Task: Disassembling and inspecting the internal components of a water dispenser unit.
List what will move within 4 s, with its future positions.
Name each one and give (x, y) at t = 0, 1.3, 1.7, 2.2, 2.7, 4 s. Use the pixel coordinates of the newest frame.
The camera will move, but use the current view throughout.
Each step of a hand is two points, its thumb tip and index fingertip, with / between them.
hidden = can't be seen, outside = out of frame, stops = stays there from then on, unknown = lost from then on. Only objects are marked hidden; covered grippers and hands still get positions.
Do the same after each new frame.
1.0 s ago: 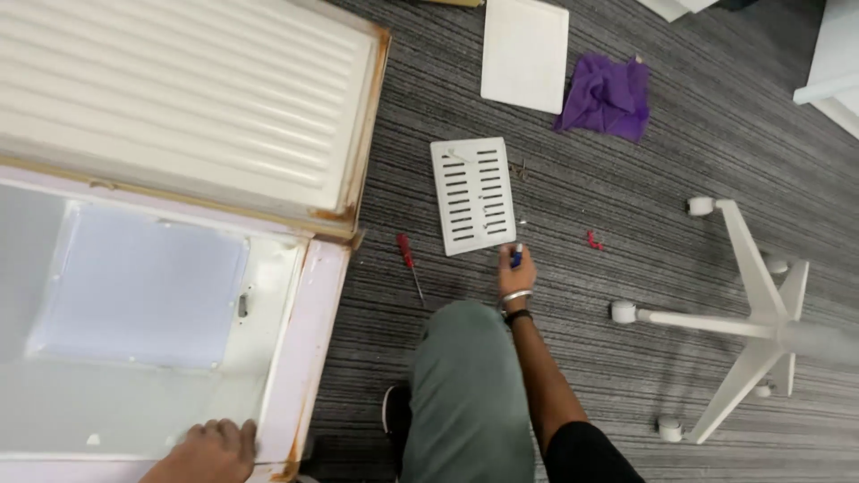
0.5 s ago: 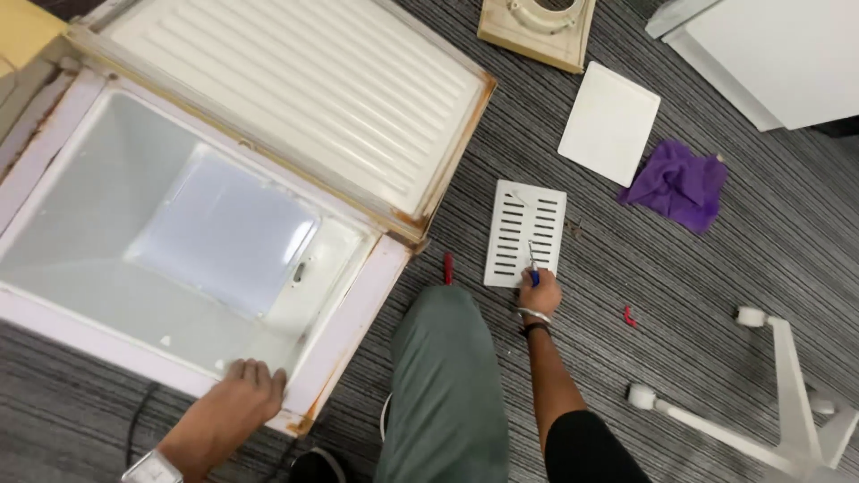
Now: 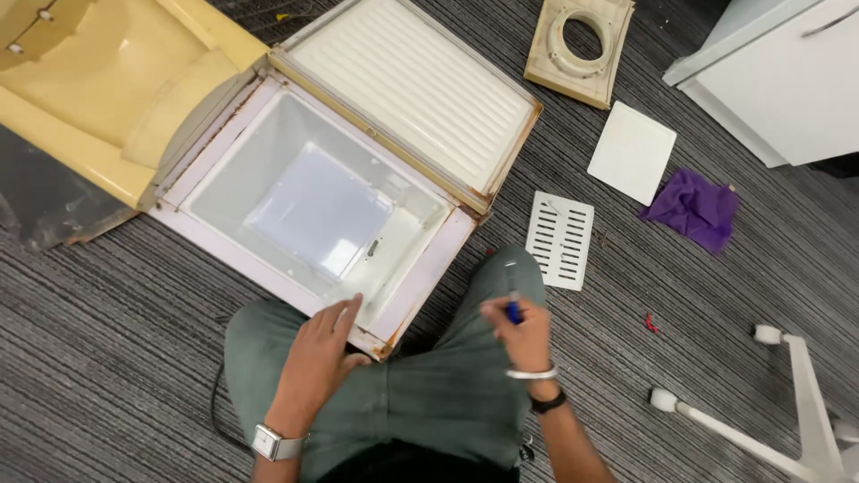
blue-handled screwdriver: (513, 303) (405, 380) (405, 381) (404, 382) (404, 381) (386, 361)
left hand: (365, 362)/(363, 300) (370, 352)/(372, 330) (372, 353)/(371, 333) (369, 351)/(366, 341) (369, 350)/(368, 336) (376, 352)/(374, 343)
right hand: (488, 307)/(490, 309) (403, 385)/(404, 372) (402, 383)/(402, 371) (400, 388)/(402, 374) (403, 386)/(403, 373) (374, 352)/(379, 345)

